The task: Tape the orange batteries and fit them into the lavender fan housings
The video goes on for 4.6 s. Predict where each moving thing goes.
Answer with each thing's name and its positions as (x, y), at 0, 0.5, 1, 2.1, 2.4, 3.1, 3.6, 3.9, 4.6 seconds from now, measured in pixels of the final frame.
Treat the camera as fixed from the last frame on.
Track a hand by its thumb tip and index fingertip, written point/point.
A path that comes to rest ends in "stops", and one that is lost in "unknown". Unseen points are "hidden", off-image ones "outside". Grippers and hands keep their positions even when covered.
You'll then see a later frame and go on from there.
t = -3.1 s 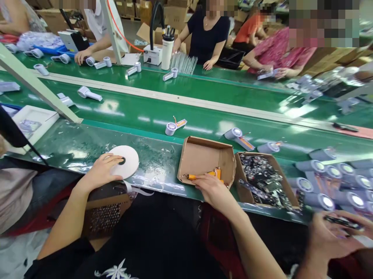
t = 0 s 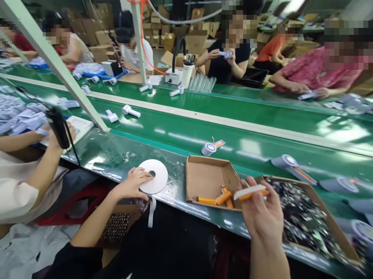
orange battery: (252, 194) (257, 211) (262, 227) (201, 138) (192, 136) (209, 144) (222, 150) stops
lavender fan housing: (112, 116) (112, 114) (141, 111) (185, 140) (184, 140) (188, 141) (216, 146) stops
left hand: (148, 194)/(153, 178) (125, 121)/(116, 114) (143, 125)/(140, 115) (178, 142)/(179, 142) (182, 138)/(182, 138) (191, 135)/(190, 136) (150, 187)/(159, 173) (147, 188)/(154, 174) (141, 188)/(149, 176)

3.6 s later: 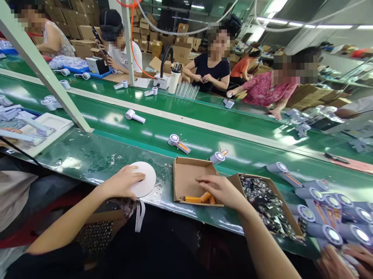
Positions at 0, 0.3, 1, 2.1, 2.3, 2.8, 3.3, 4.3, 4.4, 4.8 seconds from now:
white foam tape roll: (140, 178) (143, 172) (140, 177) (158, 182) (161, 184) (165, 183) (144, 171) stops
orange battery: (193, 199) (192, 198) (188, 196) (191, 190) (185, 188) (202, 188) (218, 180) (211, 180) (213, 184) (209, 180)
lavender fan housing: (135, 116) (135, 116) (135, 116) (135, 116) (135, 116) (135, 116) (135, 116) (161, 126) (165, 126) (177, 140)
left hand: (139, 190)/(149, 175) (136, 190)/(144, 175) (130, 191)/(139, 177) (140, 193)/(160, 183) (143, 193)/(162, 186) (159, 197)/(167, 185) (144, 180)/(150, 165) (154, 130)/(154, 127) (157, 132)/(156, 130) (169, 142)/(166, 140)
right hand: (199, 179)/(194, 177) (174, 200)/(171, 194) (190, 197)/(186, 194) (185, 188)/(188, 178) (180, 187)/(183, 177) (203, 185)/(204, 178) (221, 180)/(227, 172) (198, 179)/(201, 172) (197, 179)/(200, 172) (198, 175)/(201, 167)

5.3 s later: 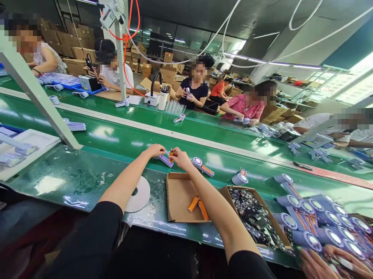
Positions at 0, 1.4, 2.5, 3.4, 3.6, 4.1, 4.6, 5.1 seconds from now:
white foam tape roll: (136, 193) (133, 187) (150, 200) (158, 207) (144, 198) (128, 203) stops
orange battery: (171, 156) (188, 165) stops
orange battery: (193, 204) (193, 204) (195, 195) (190, 197) (222, 188) (203, 174) (185, 162) (161, 157)
lavender fan housing: (164, 159) (183, 162) stops
lavender fan housing: hidden (92, 133) (92, 133) (92, 133) (92, 133) (93, 132) (155, 157) (157, 157)
left hand: (164, 153)/(163, 155) (124, 208)/(131, 192) (130, 215)/(149, 203) (152, 226)/(159, 209) (130, 223)/(144, 205) (98, 139)/(99, 136) (149, 156)/(151, 157) (159, 154)/(159, 155)
right hand: (170, 157)/(170, 153) (191, 225)/(184, 218) (195, 202)/(196, 196) (194, 192)/(193, 187) (213, 187)/(216, 185) unknown

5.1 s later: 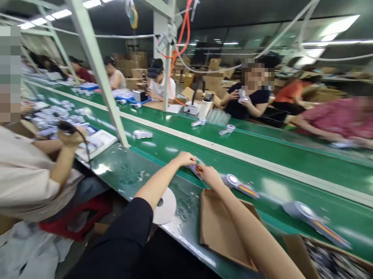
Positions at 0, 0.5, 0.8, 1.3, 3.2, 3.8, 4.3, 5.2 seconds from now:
white foam tape roll: (161, 205) (161, 205) (158, 201) (164, 202) (170, 200) (175, 205) (185, 218) (209, 230)
orange battery: (198, 168) (200, 166) (247, 181) stops
orange battery: (249, 249) (249, 249) (249, 249) (249, 249) (251, 245) (254, 253) (260, 263) (247, 251)
lavender fan housing: (194, 167) (196, 166) (240, 182) stops
left hand: (195, 165)/(195, 165) (191, 169)/(193, 163) (142, 210)/(156, 195) (144, 222)/(163, 205) (163, 218)/(170, 203) (165, 220)/(174, 207) (172, 226)/(186, 225) (187, 236)/(211, 240)
right hand: (197, 172)/(194, 168) (210, 183)/(205, 176) (245, 277)/(234, 274) (190, 249)/(183, 248) (248, 228)/(248, 234) (264, 223)/(261, 227) (301, 246)/(269, 238) (286, 261)/(247, 235)

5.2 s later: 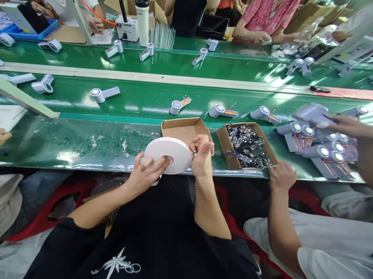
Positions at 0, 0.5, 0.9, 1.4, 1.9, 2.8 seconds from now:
white foam tape roll: (168, 156) (160, 150) (164, 173) (137, 154) stops
orange battery: (192, 154) (189, 153) (220, 143) (222, 155) (210, 125) hidden
lavender fan housing: (104, 94) (104, 94) (104, 94) (106, 91) (119, 98) (116, 101)
left hand: (154, 169)/(171, 161) (148, 166)/(163, 156) (153, 183)/(162, 169) (126, 107)/(123, 100) (125, 108)/(127, 108) (132, 103)/(134, 104)
right hand: (213, 146)/(193, 143) (185, 156)/(185, 150) (219, 142)/(213, 139) (222, 154)/(229, 148) (209, 131)/(223, 124) (133, 112)/(134, 111)

